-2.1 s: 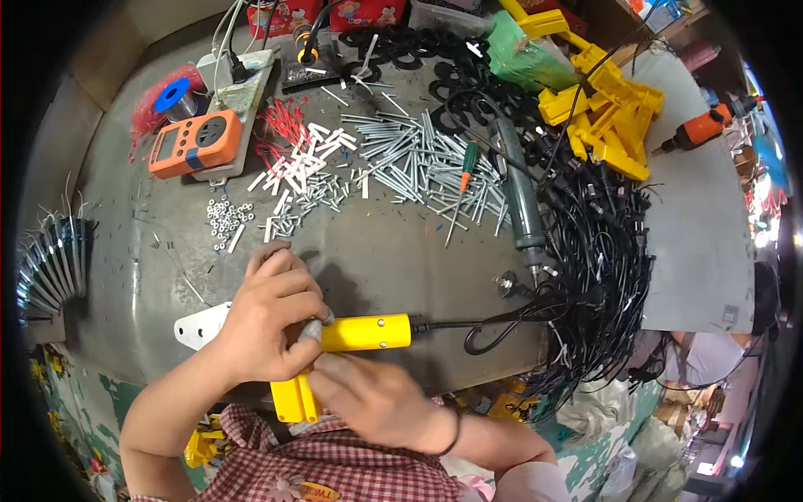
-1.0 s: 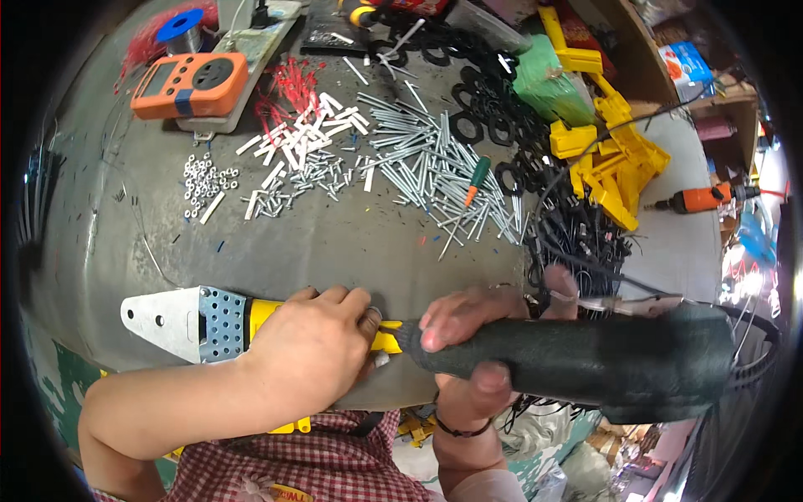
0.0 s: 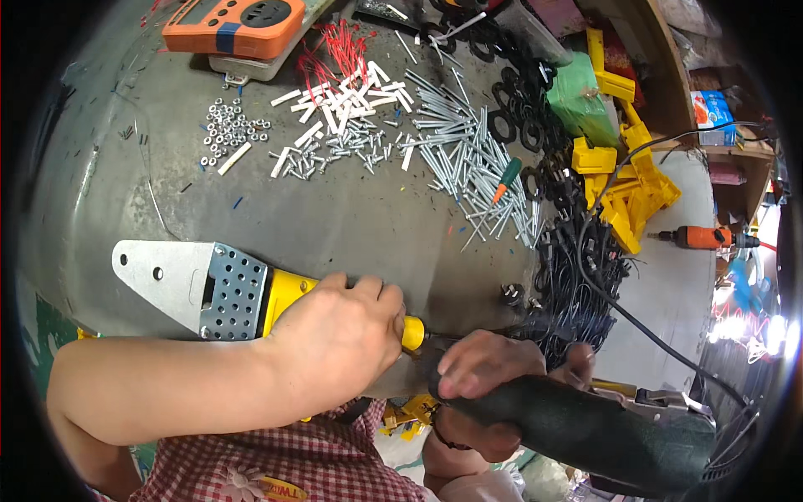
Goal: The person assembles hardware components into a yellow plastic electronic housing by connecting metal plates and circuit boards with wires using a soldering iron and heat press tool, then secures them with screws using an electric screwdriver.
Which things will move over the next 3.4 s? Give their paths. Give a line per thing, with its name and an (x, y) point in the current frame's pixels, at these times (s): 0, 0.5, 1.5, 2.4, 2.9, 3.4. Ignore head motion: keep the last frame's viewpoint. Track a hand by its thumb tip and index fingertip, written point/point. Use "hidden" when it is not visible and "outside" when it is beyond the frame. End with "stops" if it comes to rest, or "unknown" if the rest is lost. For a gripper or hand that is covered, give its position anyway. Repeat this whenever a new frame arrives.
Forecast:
yellow pipe welder with metal plate and black cord: (291, 307) (305, 288) (344, 295) (326, 310) (323, 368) (321, 371)
dark green electric screwdriver: (571, 424) (560, 441) outside outside (576, 411) (535, 432)
left hand: (367, 353)/(375, 322) (380, 323)/(390, 301) (344, 340)/(375, 245) (289, 328)/(344, 272) (302, 379)/(339, 360) (300, 383)/(330, 367)
right hand: (511, 459)/(581, 331) (482, 426)/(601, 320) outside/(409, 462) outside/(442, 414) (381, 368)/(388, 302) (414, 420)/(404, 377)

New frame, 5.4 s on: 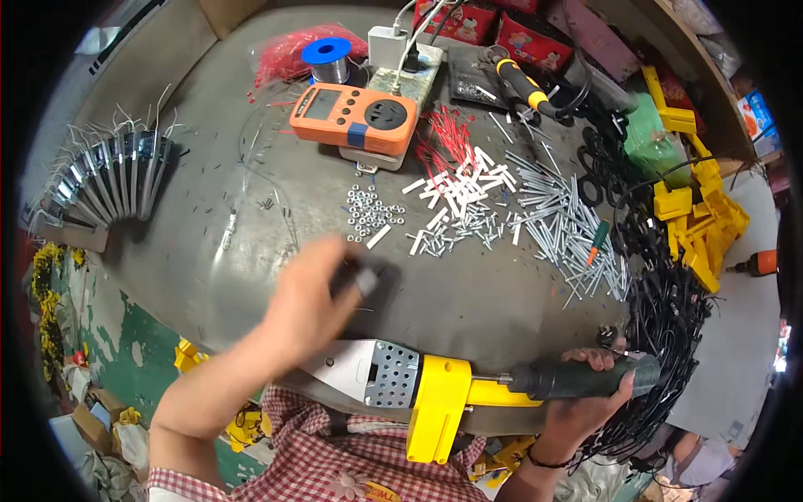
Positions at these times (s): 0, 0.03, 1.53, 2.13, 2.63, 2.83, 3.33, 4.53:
yellow pipe welder with metal plate and black cord: (439, 389) (439, 389) (431, 390) (432, 389) (440, 386) (437, 374) stops
dark green electric screwdriver: (580, 378) (580, 378) (577, 388) (578, 386) (589, 382) (589, 363) (595, 396) (578, 400)
left hand: (363, 312)/(364, 258) (347, 272)/(342, 231) (375, 381)/(372, 372) (377, 376)/(379, 369) (385, 381)/(401, 364) (381, 370)/(395, 355) (384, 399)/(410, 335) (393, 394)/(428, 333)
right hand: (633, 371)/(623, 336) (631, 371)/(621, 336) (632, 391)/(627, 356) (634, 383)/(627, 353) (639, 377)/(634, 347) (638, 357)/(630, 329) (649, 398)/(645, 355) (631, 404)/(630, 364)

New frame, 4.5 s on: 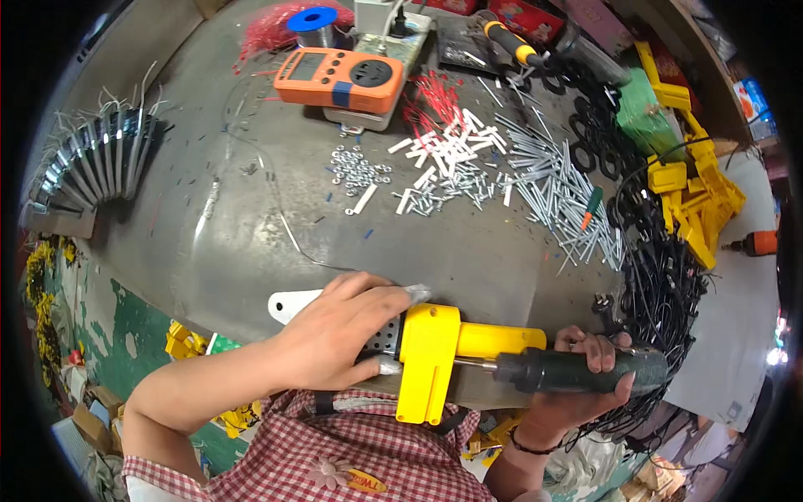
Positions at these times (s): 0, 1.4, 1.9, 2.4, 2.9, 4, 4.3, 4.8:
yellow pipe welder with metal plate and black cord: (429, 341) (424, 335) (422, 335) (417, 337) (409, 325) (206, 258) (189, 205) (168, 212)
dark green electric screwdriver: (577, 371) (569, 379) (574, 375) (576, 373) (565, 362) (668, 318) stops
left hand: (384, 363)/(419, 296) (355, 359)/(349, 355) (366, 358)/(370, 340) (365, 361)/(369, 347) (363, 355)/(362, 339) (202, 284)/(203, 249) (167, 229)/(172, 220) (242, 375)/(240, 358)
right hand: (632, 376)/(630, 334) (624, 383)/(622, 343) (629, 375)/(621, 347) (627, 375)/(619, 347) (632, 366)/(618, 333) (486, 279)/(497, 243) (387, 60)/(389, 38) (285, 257)/(280, 228)

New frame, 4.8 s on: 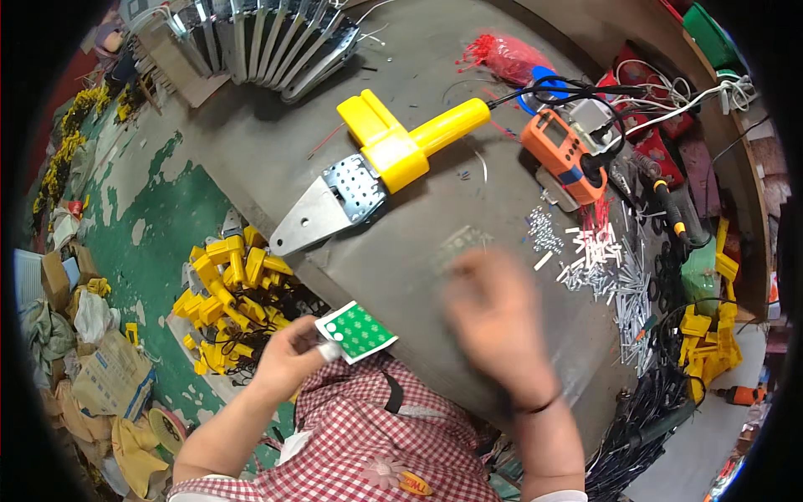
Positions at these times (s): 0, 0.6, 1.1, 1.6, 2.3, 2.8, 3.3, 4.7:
yellow pipe welder with metal plate and black cord: (394, 159) (394, 159) (394, 159) (439, 126) (187, 285) (182, 313) (193, 307) hidden
black ring spacer: hidden hidden hidden hidden hidden hidden (562, 342) (545, 362)
left hand: (334, 347)/(333, 327) (345, 362)/(348, 344) (305, 285)/(293, 264) (422, 160)/(458, 113) (155, 296)/(156, 283) (100, 305)/(113, 302) (199, 338)/(189, 324) (478, 380)/(522, 339)
right hand: (484, 272)/(494, 247) (372, 361)/(377, 343) (418, 217)/(426, 209) (607, 153)/(618, 147) (666, 298)/(672, 293) (641, 308)/(646, 299) (558, 345)/(563, 329) (531, 391)/(557, 360)

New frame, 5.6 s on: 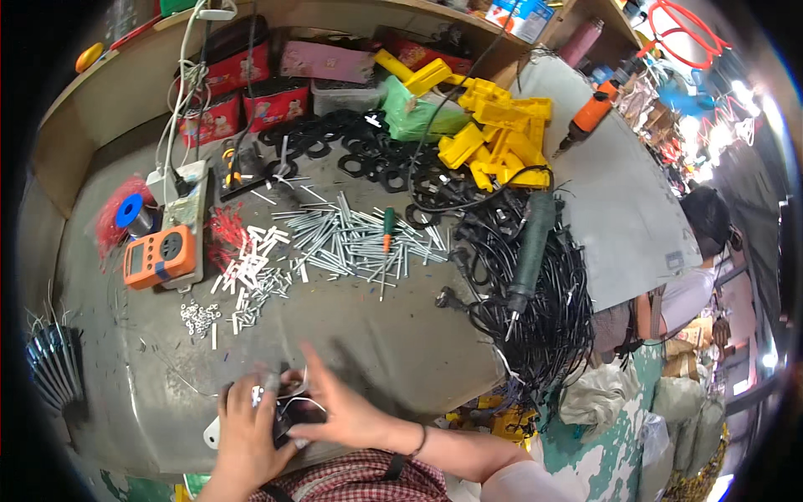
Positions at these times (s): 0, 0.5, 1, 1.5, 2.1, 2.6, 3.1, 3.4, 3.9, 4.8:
dark green electric screwdriver: (532, 248) (532, 248) (532, 248) (532, 248) (532, 248) (532, 248) (532, 248) (532, 248) (532, 248) (551, 261)
metal heating plate with perforated guard and white wires: (248, 420) (276, 417) (267, 416) (256, 416) (256, 416) (256, 416) (256, 416) (256, 416) (263, 424) (258, 427)
black ring spacer: (289, 414) (320, 420) hidden hidden (300, 399) (300, 399) (304, 403) (307, 405) (310, 408) (289, 426)
yellow plastic handle housing: hidden hidden (499, 148) (310, 392) (244, 346) (233, 352) (243, 345) (253, 374) (325, 376) (321, 400)
long silver screw: hidden hidden hidden hidden (283, 318) (245, 347) hidden hidden hidden hidden
long silver screw: hidden hidden hidden hidden hidden hidden (308, 341) (301, 353) (321, 385) (350, 424)
left hand: (292, 434)/(270, 386) (322, 429)/(307, 384) (317, 431)/(307, 395) (304, 437)/(270, 376) (238, 378)/(218, 343) (248, 383)/(225, 337) (240, 387)/(235, 343) (264, 396)/(227, 359) (326, 439)/(283, 370) (310, 448)/(285, 392)
right hand: (298, 419)/(308, 333) (453, 141)/(455, 136) (472, 152)/(484, 141) (377, 394)/(355, 373) (304, 314)/(289, 298) (277, 369)/(255, 355) (291, 351)/(304, 320) (289, 353)/(299, 339) (374, 386)/(341, 349) (536, 266)/(546, 231)

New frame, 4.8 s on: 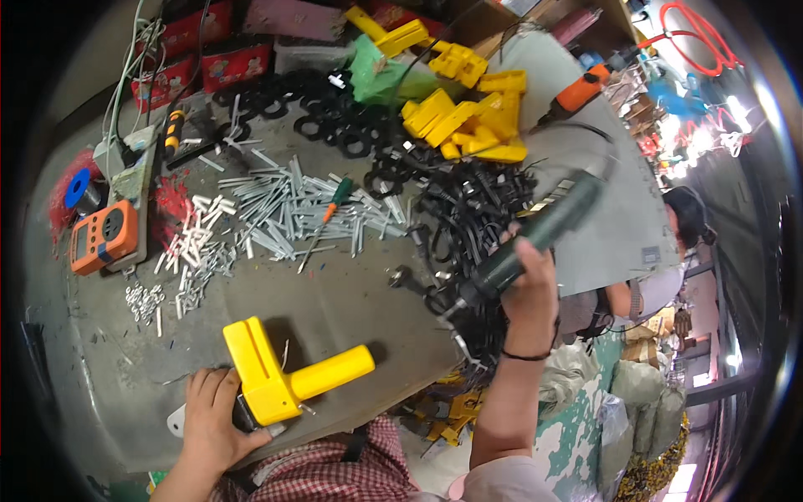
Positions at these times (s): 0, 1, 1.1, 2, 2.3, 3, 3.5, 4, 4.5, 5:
dark green electric screwdriver: (529, 241) (416, 327) (419, 328) (417, 326) (413, 330) (419, 334) (422, 332) (427, 330) (433, 322) (430, 322)
black ring spacer: (245, 412) (267, 410) (268, 410) (256, 407) (253, 408) (255, 406) stops
left hand: (268, 434)/(238, 376) (281, 441)/(250, 375) (284, 440)/(252, 374) (226, 414)/(214, 403) (231, 411)/(214, 404) (234, 414)/(220, 402) (237, 410)/(230, 393) (234, 409)/(227, 391) (240, 411)/(227, 390) (244, 412)/(226, 398)
right hand: (514, 245)/(525, 208) (454, 305)/(436, 280) (454, 306)/(437, 278) (455, 299)/(427, 267) (451, 308)/(432, 281) (455, 315)/(437, 286) (453, 313)/(435, 278) (454, 321)/(446, 285) (462, 305)/(445, 270) (460, 308)/(445, 272)

